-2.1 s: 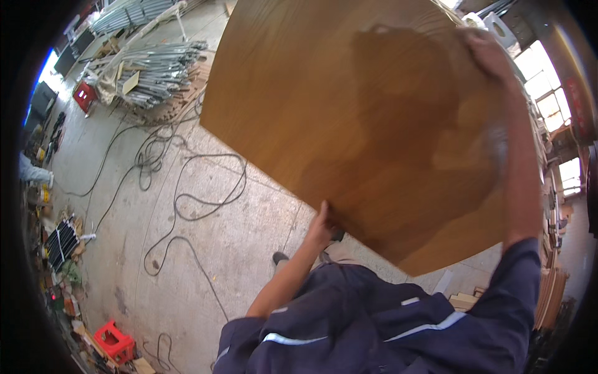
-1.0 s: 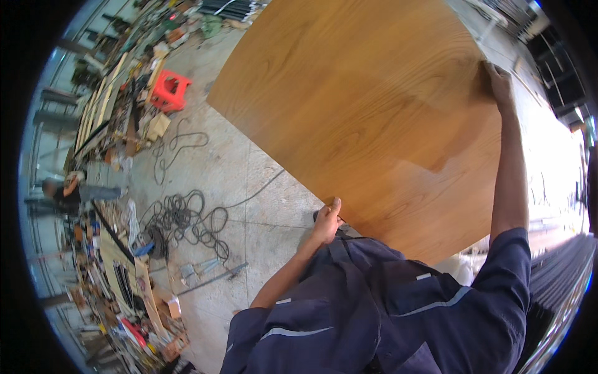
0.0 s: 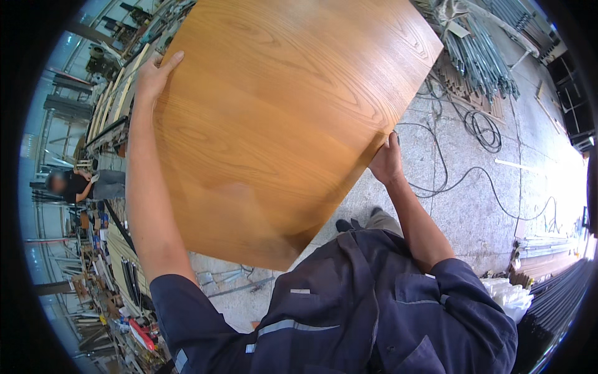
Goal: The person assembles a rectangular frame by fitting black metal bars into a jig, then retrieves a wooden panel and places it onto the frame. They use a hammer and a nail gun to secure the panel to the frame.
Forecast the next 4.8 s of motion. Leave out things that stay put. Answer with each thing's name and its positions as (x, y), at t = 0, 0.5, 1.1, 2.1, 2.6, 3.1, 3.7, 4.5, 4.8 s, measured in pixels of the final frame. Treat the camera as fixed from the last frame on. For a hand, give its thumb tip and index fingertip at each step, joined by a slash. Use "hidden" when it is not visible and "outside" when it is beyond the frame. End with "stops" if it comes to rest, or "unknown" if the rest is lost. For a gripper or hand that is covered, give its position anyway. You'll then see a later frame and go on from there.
wood-grain rectangular panel: (280, 112) (250, 112) (214, 85) (177, 78) (172, 72) (159, 63) (159, 62) (149, 69) (151, 72)
left hand: (179, 54)/(168, 63) (162, 96)/(159, 106) (152, 112)/(150, 117) (145, 64)/(146, 67) (144, 65)/(143, 68) (135, 64)/(135, 66) (140, 66)/(139, 68) (151, 94)/(154, 95) (153, 92)/(155, 95)
right hand: (394, 131)/(368, 125) (342, 95)/(319, 104) (284, 63)/(272, 72) (246, 69)/(240, 76) (227, 53)/(222, 62) (201, 45)/(200, 51) (180, 39)/(180, 45) (179, 37)/(178, 43) (191, 17)/(192, 21)

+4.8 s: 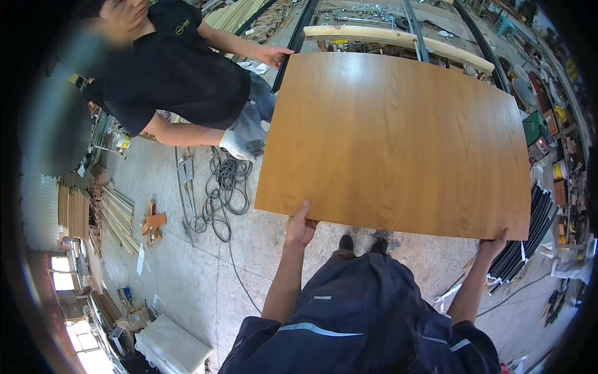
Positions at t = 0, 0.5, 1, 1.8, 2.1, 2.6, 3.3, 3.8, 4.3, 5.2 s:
wood-grain rectangular panel: (397, 140) (388, 171) (409, 193) (428, 203) (429, 204) (429, 205) (430, 205) (431, 198) (420, 178) (429, 104)
left hand: (304, 201)/(309, 192) (289, 235)/(295, 224) (278, 248)/(285, 239) (261, 240)/(270, 233) (260, 240)/(269, 233) (258, 241)/(266, 234) (259, 243)/(266, 234) (266, 242)/(274, 234) (284, 233)/(292, 225) (290, 136)/(296, 136)
right hand: (506, 228)/(501, 219) (495, 262)/(494, 255) (483, 274)/(484, 265) (469, 282)/(468, 271) (466, 283)/(465, 273) (465, 287)/(463, 276) (466, 285)/(465, 275) (478, 271)/(477, 262) (486, 248)/(482, 240) (472, 174)/(466, 171)

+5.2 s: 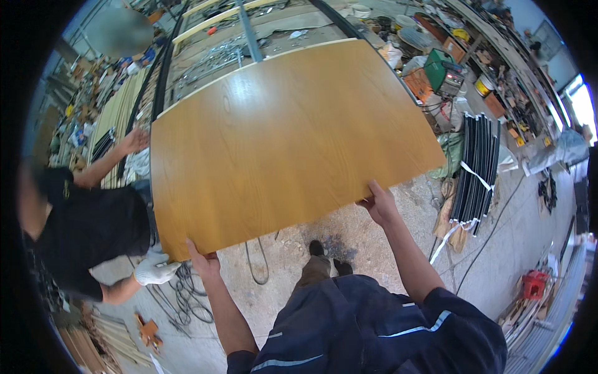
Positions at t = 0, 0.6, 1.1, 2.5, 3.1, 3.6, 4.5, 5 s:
wood-grain rectangular panel: (285, 140) (268, 97) (290, 86) (250, 30) (239, 10) outside outside outside
left hand: (185, 241)/(192, 234) (215, 191)/(223, 200) (335, 135)/(342, 145) (275, 42)/(275, 44) (260, 17)/(258, 20) outside/(257, 2) (255, 1)/(256, 4) outside
right hand: (370, 180)/(364, 177) (338, 154)/(334, 163) (436, 275)/(432, 277) (458, 115)/(456, 120) (414, 35)/(414, 36) (382, 12)/(384, 12) outside outside

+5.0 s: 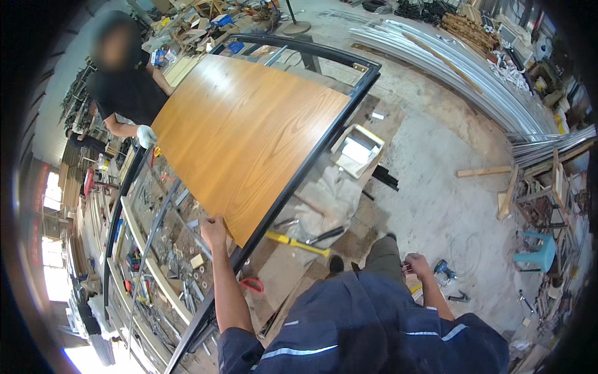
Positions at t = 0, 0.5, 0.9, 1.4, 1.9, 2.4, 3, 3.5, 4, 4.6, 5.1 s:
wood-grain rectangular panel: (245, 136) (279, 105) (287, 98) (281, 96) (287, 100) (286, 99) (287, 104) (263, 97) stops
left hand: (218, 217)/(213, 223) (247, 175)/(239, 186) (250, 174)/(244, 187) (250, 172)/(242, 188) (252, 167)/(242, 181) (251, 163)/(241, 179) (250, 165)/(240, 180) (253, 163)/(242, 176) (254, 162)/(247, 175) (261, 164)/(256, 172) (339, 274)/(338, 267)
right hand: (407, 260)/(404, 262) (436, 166)/(435, 170) (409, 86)/(405, 88) (373, 77)/(376, 80) (393, 72)/(379, 67) (396, 73)/(382, 71) (404, 86)/(403, 87) (399, 121)/(395, 117) (407, 120)/(403, 118) (342, 139)/(336, 143) (311, 175)/(307, 180)

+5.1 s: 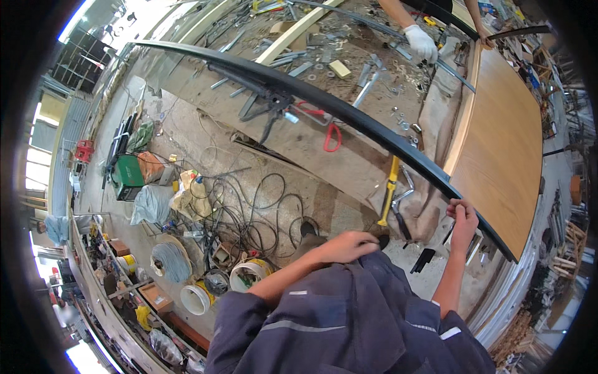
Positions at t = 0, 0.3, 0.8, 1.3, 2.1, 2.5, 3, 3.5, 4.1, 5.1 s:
left hand: (374, 245)/(375, 240) (274, 202)/(276, 203) (242, 177)/(243, 179) (230, 90)/(231, 94) (215, 177)/(218, 184) (236, 217)/(237, 223) (237, 229)/(241, 233) (290, 316)/(294, 318) (307, 329)/(309, 329) (327, 360)/(331, 359)
right hand: (459, 206)/(454, 203) (463, 187)/(461, 183) (461, 166)/(466, 170) (472, 179)/(475, 187) (478, 179)/(481, 190) (426, 110)/(428, 113) (294, 149)/(293, 150) (308, 211)/(309, 211) (339, 267)/(337, 263) (377, 309)/(379, 302)

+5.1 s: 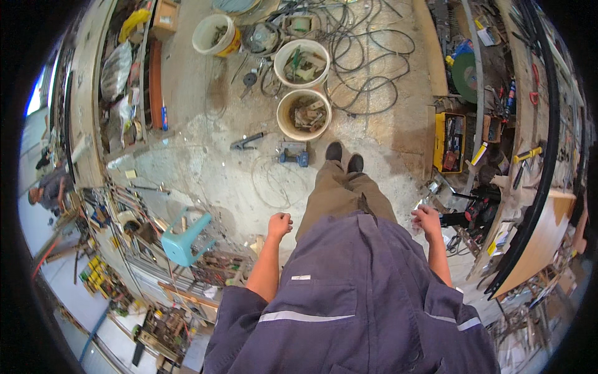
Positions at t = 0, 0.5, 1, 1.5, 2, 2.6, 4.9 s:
blue pneumatic nail gun: (293, 155) (293, 155) (293, 155) (295, 158) (304, 179) (403, 201) (525, 263)
left hand: (288, 214)/(290, 217) (296, 205)/(296, 206) (297, 174)/(295, 169) (291, 164)/(290, 161) (308, 195)/(302, 192) (379, 233)/(382, 213) (309, 207)/(304, 205)
right hand: (416, 212)/(415, 208) (392, 214)/(390, 213) (393, 201)/(392, 200) (397, 181)/(394, 182) (365, 206)/(366, 205) (392, 209)/(391, 202) (524, 261)/(530, 259)

